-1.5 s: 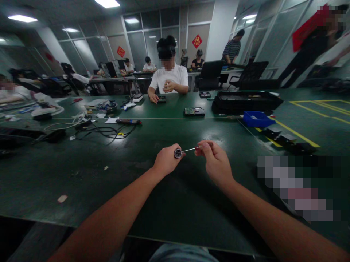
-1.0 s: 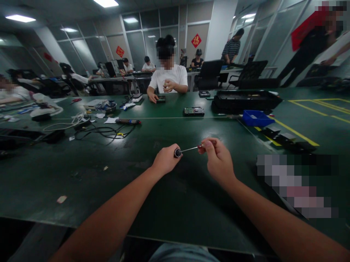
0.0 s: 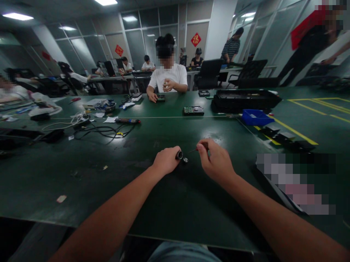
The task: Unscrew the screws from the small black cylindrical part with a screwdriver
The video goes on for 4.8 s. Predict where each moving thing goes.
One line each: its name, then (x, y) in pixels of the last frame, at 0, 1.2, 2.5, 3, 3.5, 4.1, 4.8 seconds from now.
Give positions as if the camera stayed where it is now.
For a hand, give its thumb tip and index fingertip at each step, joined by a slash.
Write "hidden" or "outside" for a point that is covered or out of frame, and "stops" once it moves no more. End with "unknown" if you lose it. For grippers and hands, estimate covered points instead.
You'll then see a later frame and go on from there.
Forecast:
small red-handled screwdriver: (197, 149) (195, 158) (195, 148) (193, 149) (195, 154) (192, 152) (198, 147)
small round metal insert: (185, 160) (182, 156) (177, 151) (177, 152) stops
right hand: (199, 145)/(197, 146) (185, 155)/(183, 155) (204, 145)/(200, 140) (195, 148)/(196, 146) (190, 154)/(201, 159) (193, 157)/(188, 155) (204, 138)/(200, 143)

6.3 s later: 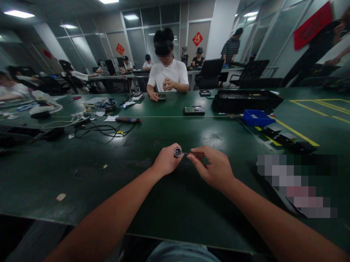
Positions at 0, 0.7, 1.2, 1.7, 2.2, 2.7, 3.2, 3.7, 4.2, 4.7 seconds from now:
small red-handled screwdriver: (192, 154) (197, 146) (197, 147) (194, 151) (202, 145) (198, 146) (194, 149) (194, 148) (194, 150) (201, 146)
right hand: (190, 156)/(191, 154) (204, 139)/(200, 142) (203, 141)/(200, 142) (198, 149)/(194, 148) (208, 136)/(204, 141) (205, 140)/(201, 143) (198, 147)/(196, 145) (197, 145)/(197, 145) (196, 149)/(194, 145) (208, 136)/(204, 141)

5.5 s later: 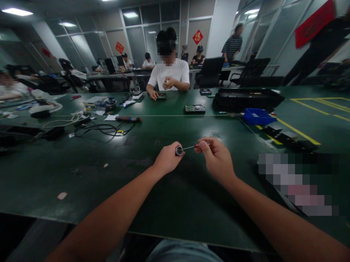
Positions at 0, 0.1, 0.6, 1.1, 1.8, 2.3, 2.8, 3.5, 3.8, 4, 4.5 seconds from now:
small black cylindrical part: (179, 150) (179, 151) (178, 151) (178, 151) (178, 151) (179, 152) (182, 156) (184, 157) (184, 158) (184, 157) (179, 150)
small red-handled screwdriver: (196, 146) (195, 148) (195, 147) (204, 143) (199, 162) (198, 160) (198, 157) (195, 155) (196, 155) (197, 154) (201, 154)
small round metal insert: (179, 150) (179, 151) (179, 151) (193, 167) (193, 167) (189, 161) (185, 156) (185, 157) (185, 158) (185, 157) (179, 150)
left hand: (183, 153)/(181, 152) (184, 153)/(181, 152) (183, 153)/(181, 152) (182, 153)/(181, 152) (183, 154)/(182, 152) (183, 155)/(182, 153) (186, 159)/(188, 158) (187, 160)/(189, 158) (187, 161)/(189, 160) (187, 160)/(189, 159) (185, 153)/(182, 152)
right hand: (201, 141)/(198, 143) (196, 145)/(199, 149) (199, 144)/(197, 143) (210, 135)/(206, 139) (191, 171)/(197, 165) (193, 163)/(188, 164) (188, 158)/(186, 157) (188, 156)/(189, 152) (188, 156)/(189, 153) (189, 154)/(190, 151) (204, 144)/(200, 142)

